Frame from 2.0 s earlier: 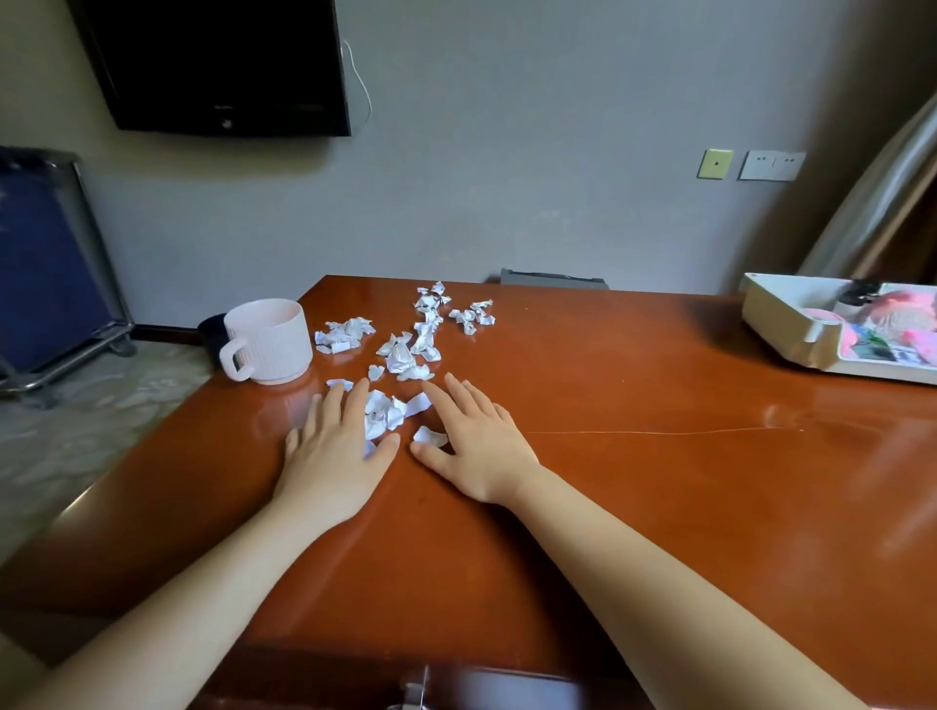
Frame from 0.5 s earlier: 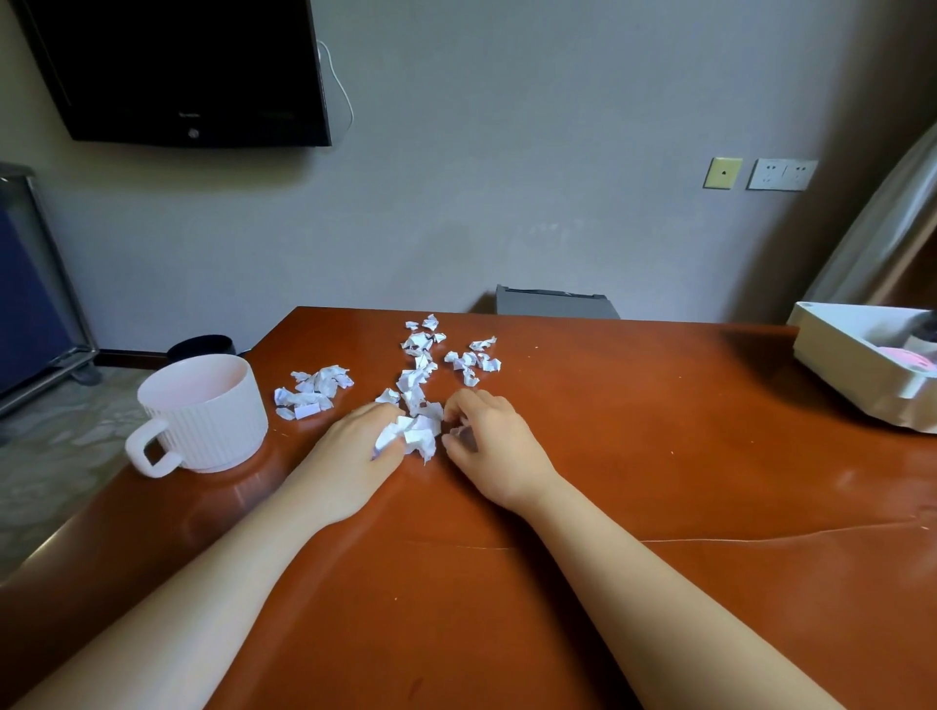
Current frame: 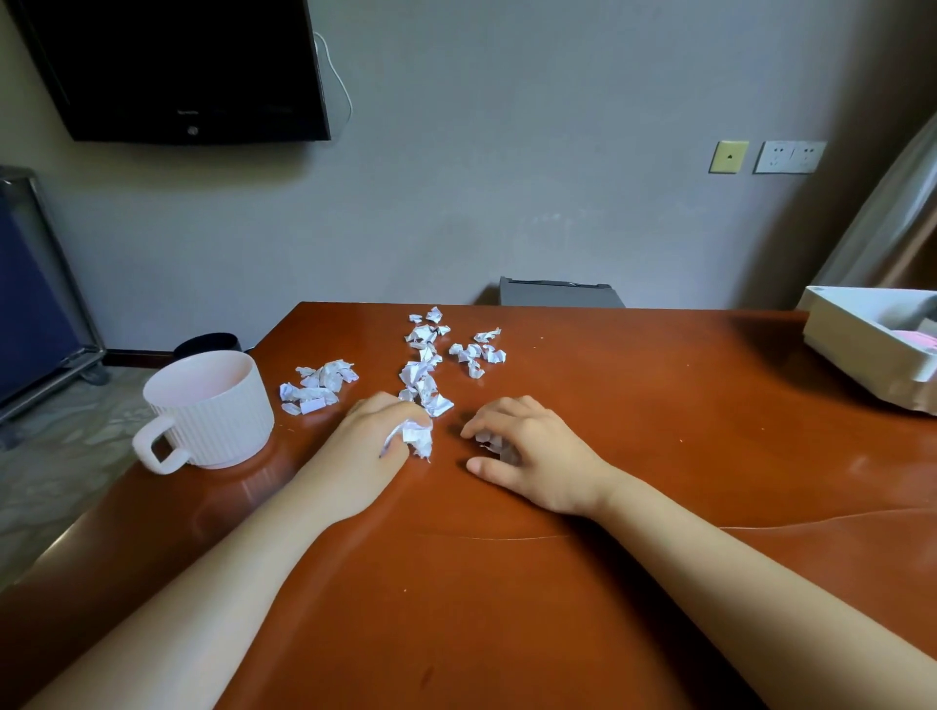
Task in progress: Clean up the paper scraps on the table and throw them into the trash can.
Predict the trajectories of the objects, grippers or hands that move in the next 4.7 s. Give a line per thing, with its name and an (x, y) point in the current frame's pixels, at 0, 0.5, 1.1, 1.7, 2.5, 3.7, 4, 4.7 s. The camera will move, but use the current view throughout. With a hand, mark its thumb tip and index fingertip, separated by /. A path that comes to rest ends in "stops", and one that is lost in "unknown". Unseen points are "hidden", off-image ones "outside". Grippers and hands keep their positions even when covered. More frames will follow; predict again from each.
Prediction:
bunch of white paper scraps: hidden (395, 432) (380, 421) (384, 427) (392, 440) hidden outside hidden
bunch of white paper scraps: (493, 444) (533, 459) (592, 482) (550, 462) (599, 468) hidden hidden hidden
right hand: (462, 460)/(458, 430) (486, 436)/(496, 445) (549, 375)/(579, 424) (528, 471)/(517, 442) (543, 454)/(598, 484) unknown

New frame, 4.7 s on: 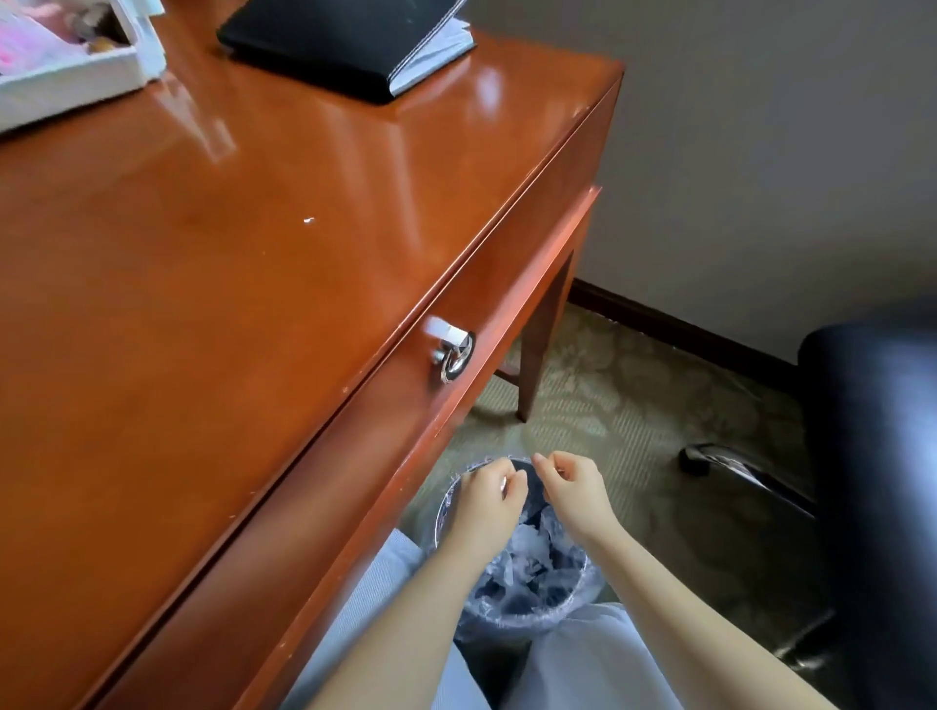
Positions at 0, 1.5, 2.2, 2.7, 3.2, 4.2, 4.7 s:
left hand: (518, 469)/(504, 498) (541, 484)/(542, 476) unknown
right hand: (535, 453)/(556, 486) (568, 448)/(546, 449) (160, 488)/(153, 486) unknown

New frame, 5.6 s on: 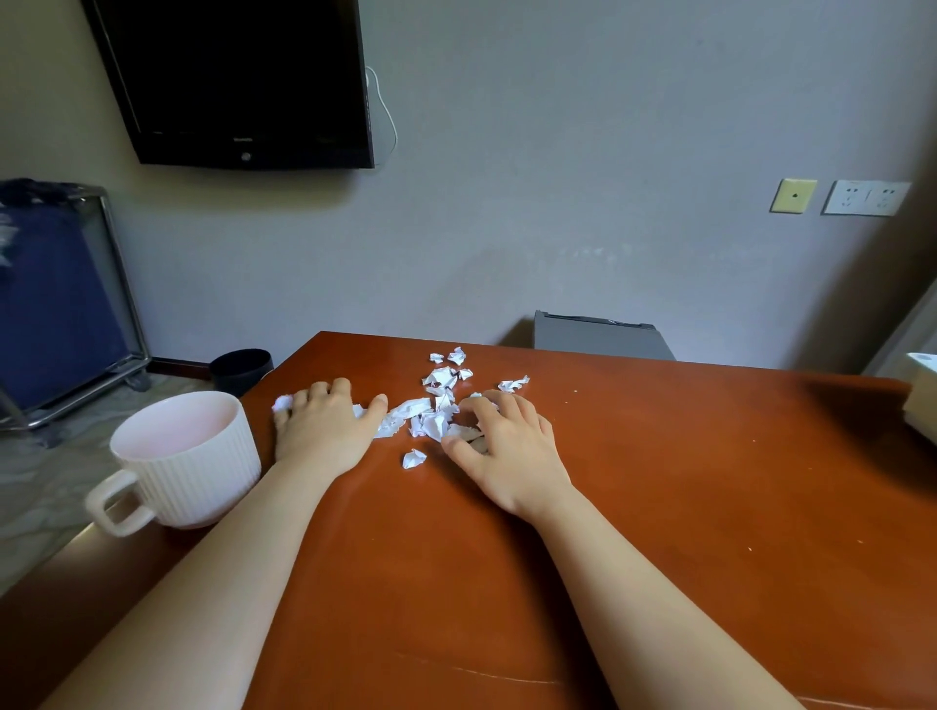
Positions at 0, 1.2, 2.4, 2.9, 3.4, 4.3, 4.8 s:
bunch of white paper scraps: (366, 416) (388, 415) (420, 416) (418, 409) (403, 394) (831, 634) hidden
bunch of white paper scraps: (468, 430) (469, 416) (489, 415) (493, 436) (502, 437) (732, 436) hidden
left hand: (378, 392)/(344, 383) (371, 397)/(401, 389) (433, 407)/(433, 405) (430, 397)/(422, 400) (420, 372)/(405, 401) (596, 405)/(577, 479) unknown
right hand: (443, 430)/(456, 401) (471, 412)/(471, 414) (485, 404)/(482, 415) (484, 426)/(488, 411) (483, 420)/(515, 456) (703, 399)/(741, 479) unknown

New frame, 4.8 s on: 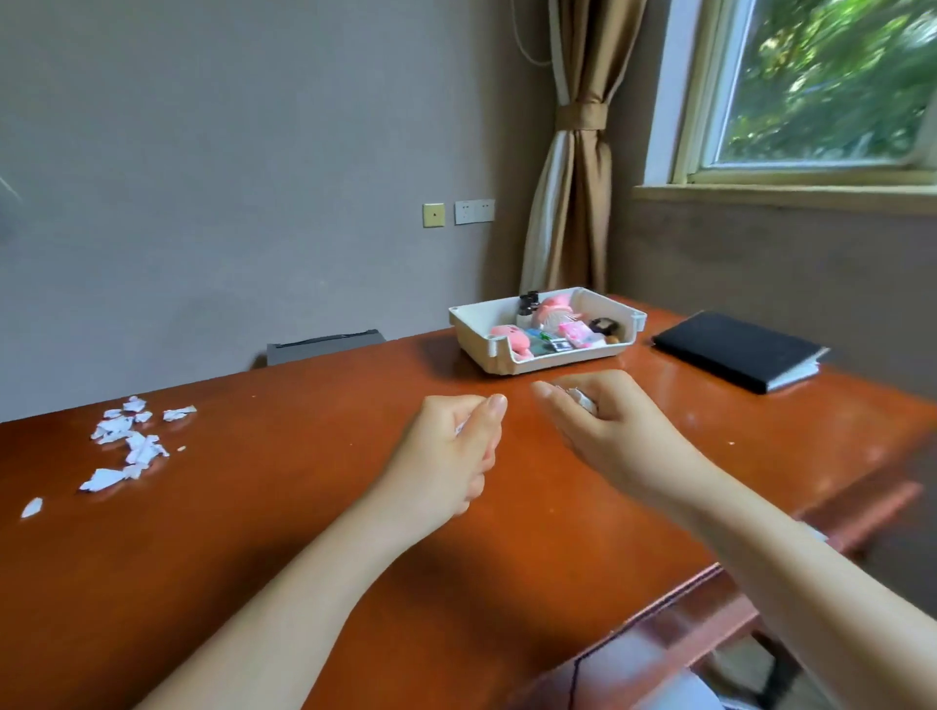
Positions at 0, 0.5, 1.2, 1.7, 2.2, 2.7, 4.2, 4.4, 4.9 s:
bunch of white paper scraps: (460, 429) (885, 636) hidden hidden hidden hidden hidden hidden hidden
bunch of white paper scraps: (581, 400) outside outside outside hidden hidden hidden hidden hidden
bunch of white paper scraps: (132, 460) (132, 460) (132, 460) (132, 460) (132, 460) (132, 460) (132, 460) (132, 460) (146, 439)
left hand: (507, 385)/(481, 447) outside/(906, 668) (783, 702)/outside outside outside/(815, 700) (912, 668)/(893, 633) (68, 492)/(28, 463) (73, 477)/(29, 448) (119, 433)/(76, 405)
right hand: (527, 377)/(576, 425) (933, 576)/outside outside outside outside (898, 611)/(869, 604) (160, 492)/(172, 449) (111, 487)/(108, 446) (133, 444)/(143, 421)

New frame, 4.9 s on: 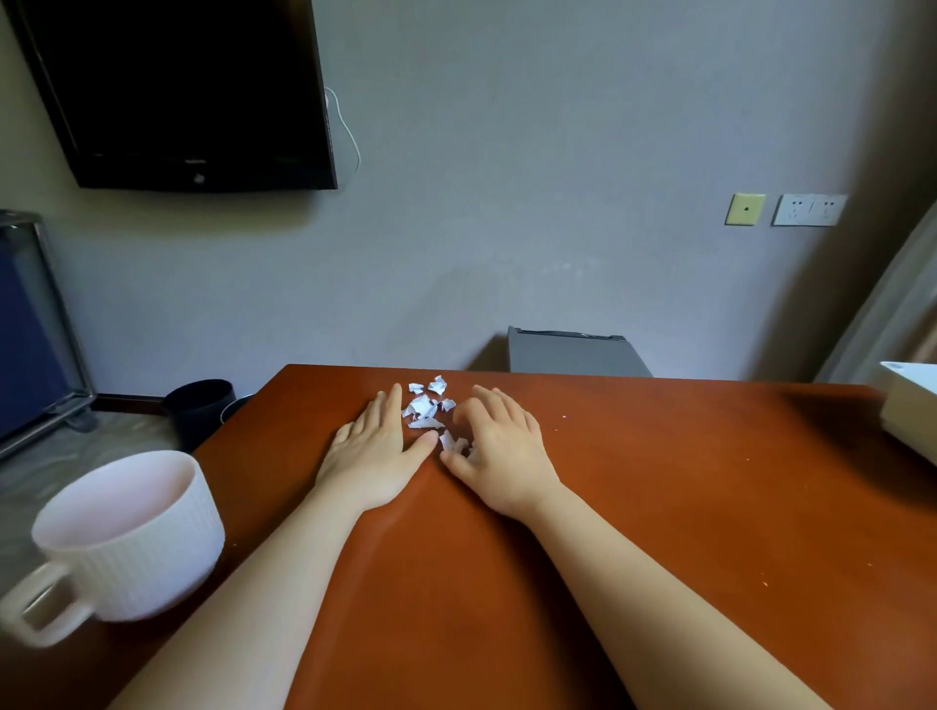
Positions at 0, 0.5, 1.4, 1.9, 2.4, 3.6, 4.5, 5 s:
bunch of white paper scraps: (426, 403) (437, 403) (430, 400) (400, 373) (387, 409) hidden (395, 412) (538, 447)
bunch of white paper scraps: (455, 442) (465, 419) (490, 405) (505, 397) (510, 405) (515, 414) (516, 416) (675, 479)
left hand: (430, 425)/(395, 376) (453, 402)/(460, 381) (451, 388)/(421, 409) (415, 349)/(412, 390) (396, 382)/(391, 409) (371, 386)/(385, 398) (399, 404)/(396, 405) (561, 456)/(573, 460)
right hand: (444, 446)/(453, 417) (454, 418)/(450, 401) (474, 406)/(483, 414) (478, 379)/(489, 407) (482, 386)/(498, 415) (488, 397)/(501, 427) (488, 397)/(499, 424) (621, 448)/(651, 497)

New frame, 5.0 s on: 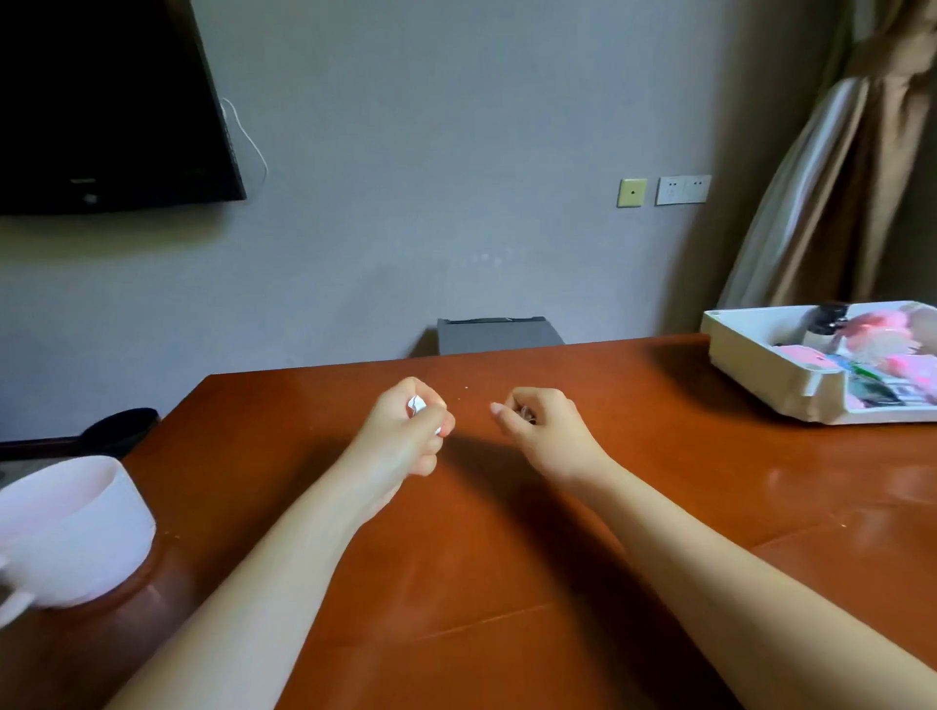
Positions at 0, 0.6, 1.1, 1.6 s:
bunch of white paper scraps: (526, 414) outside hidden hidden
left hand: (442, 411)/(449, 413) outside unknown
right hand: (491, 399)/(513, 433) outside unknown

